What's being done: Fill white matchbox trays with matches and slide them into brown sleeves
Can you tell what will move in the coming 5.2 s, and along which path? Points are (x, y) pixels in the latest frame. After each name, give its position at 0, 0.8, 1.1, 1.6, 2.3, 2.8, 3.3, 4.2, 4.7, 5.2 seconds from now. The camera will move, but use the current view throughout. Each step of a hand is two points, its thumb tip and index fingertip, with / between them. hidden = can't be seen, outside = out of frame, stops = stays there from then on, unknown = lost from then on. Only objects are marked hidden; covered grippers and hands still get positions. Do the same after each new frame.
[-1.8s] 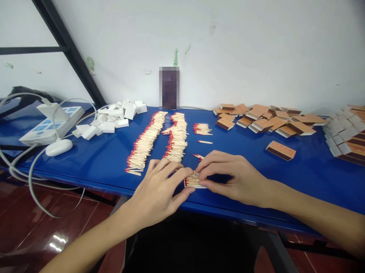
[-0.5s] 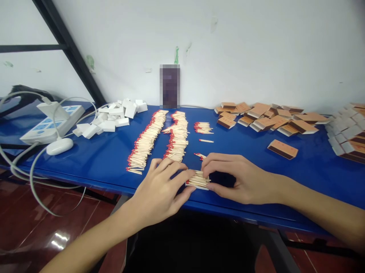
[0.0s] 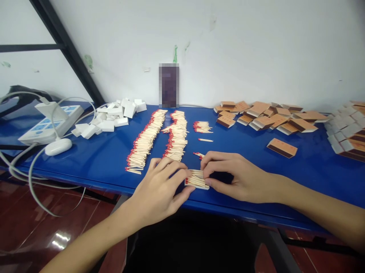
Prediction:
white matchbox tray with matches: (197, 180) (197, 181) (198, 181) (198, 181) (203, 173) (206, 173) (199, 182) stops
left hand: (192, 186)/(191, 178) (190, 187)/(198, 178) (190, 187)/(197, 178) (191, 187)/(196, 177) (192, 187)/(196, 171) (192, 187)/(195, 174) (187, 190)/(197, 187) (189, 189)/(198, 181) (190, 189)/(198, 182) (191, 188)/(199, 179)
right hand: (207, 180)/(208, 185) (206, 177)/(207, 183) (207, 178)/(204, 182) (205, 188)/(204, 181) (209, 182)/(209, 176) (214, 183)/(210, 178) (208, 189)/(206, 186) (207, 191)/(209, 191) (208, 193)/(207, 190) (212, 161)/(214, 160)

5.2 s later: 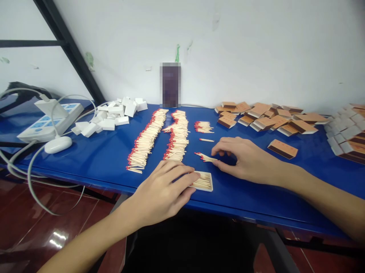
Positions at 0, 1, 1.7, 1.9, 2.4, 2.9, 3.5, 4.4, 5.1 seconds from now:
red-tipped match: (205, 157) (208, 157) (198, 178) (199, 178) hidden hidden hidden hidden hidden
right hand: (213, 160)/(216, 160) (213, 160)/(217, 163) (204, 181)/(208, 186) (205, 181)/(211, 188) (206, 181)/(212, 187) (212, 159)/(212, 156) (207, 157)/(207, 160) (212, 155)/(211, 157) (207, 158)/(213, 163)

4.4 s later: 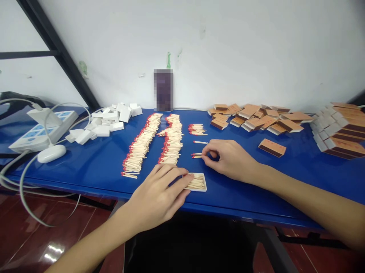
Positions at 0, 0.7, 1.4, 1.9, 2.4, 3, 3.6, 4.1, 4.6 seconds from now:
small bunch of red-tipped matches: (199, 155) (200, 162) (191, 183) (191, 179) hidden hidden hidden hidden hidden
left hand: (186, 190)/(195, 179) (187, 189)/(193, 178) (187, 190)/(192, 177) (186, 191)/(191, 186) (186, 191)/(192, 187) (187, 190)/(195, 180) (187, 191)/(197, 181) (185, 192)/(196, 186) (186, 191)/(196, 187)
right hand: (206, 157)/(205, 159) (201, 161)/(207, 165) (197, 181)/(204, 186) (198, 183)/(202, 189) (196, 179)/(201, 178) (198, 179)/(200, 179) (203, 181)/(202, 185) (244, 141)/(253, 131) (267, 145)/(266, 136)

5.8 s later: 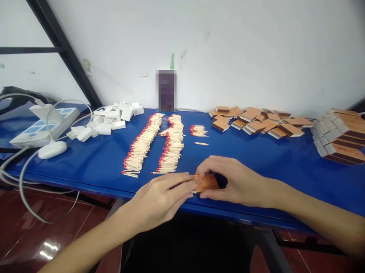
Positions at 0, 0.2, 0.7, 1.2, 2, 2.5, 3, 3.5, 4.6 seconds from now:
white matchbox tray with matches: (193, 184) (188, 187) (189, 186) (202, 174) hidden hidden hidden hidden hidden
brown matchbox sleeve: (207, 183) (201, 185) (201, 186) (217, 174) (358, 145) (356, 142) (352, 142) hidden hidden
brown matchbox sleeve: (221, 125) (221, 125) (221, 125) (221, 125) (221, 125) (221, 125) (221, 125) (221, 125) (227, 132)
left hand: (187, 193)/(200, 184) (187, 195)/(201, 174) (194, 199)/(184, 197) (193, 198)/(184, 197) (187, 190)/(184, 196) (189, 190)/(185, 195) (188, 189)/(185, 195) (151, 157)/(151, 166) (122, 118)/(121, 120)
right hand: (201, 195)/(201, 181) (194, 199)/(197, 186) (199, 201)/(200, 190) (214, 185)/(209, 180) (341, 148)/(337, 147) (335, 141)/(332, 143) (330, 142)/(328, 142) (257, 146)/(248, 144) (222, 132)/(218, 132)

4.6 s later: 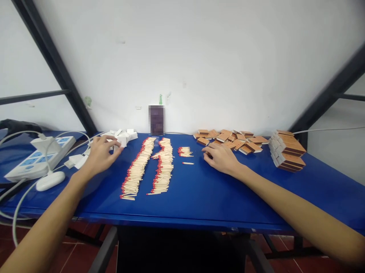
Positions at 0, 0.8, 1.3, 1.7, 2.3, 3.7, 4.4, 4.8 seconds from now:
red-tipped match: (188, 163) (188, 172) stops
red-tipped match: hidden hidden (186, 157) (187, 157) (190, 164) (187, 170) stops
left hand: (121, 146)/(120, 147) (202, 214)/(201, 209) (184, 223)/(188, 218) (186, 223)/(183, 228) (186, 224)/(185, 227) (187, 227)/(187, 224) (189, 229)/(187, 224) (190, 230)/(187, 225)
right hand: (205, 153)/(202, 153) (190, 171)/(190, 175) (193, 158)/(192, 159) (193, 156)/(194, 159) (194, 162)/(196, 166) (189, 169)/(192, 173) (185, 154)/(185, 153) (187, 158)/(184, 157)

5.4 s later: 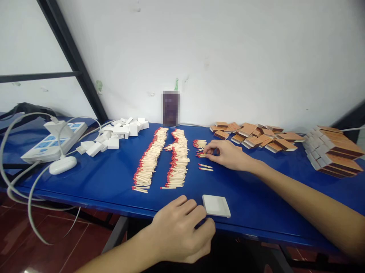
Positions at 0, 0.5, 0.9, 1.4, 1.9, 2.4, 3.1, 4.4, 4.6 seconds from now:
few red-tipped matches: (203, 155) (204, 156) (204, 156) (204, 156) (204, 156) (204, 156) (203, 156) (205, 165) (205, 166)
right hand: (206, 155)/(205, 156) (205, 151)/(202, 152) (207, 148)/(204, 149) (204, 149)/(203, 148) (204, 149)/(203, 150) (208, 151)/(205, 152) (208, 156)/(205, 159) (207, 164)/(208, 168) (206, 161)/(207, 164)

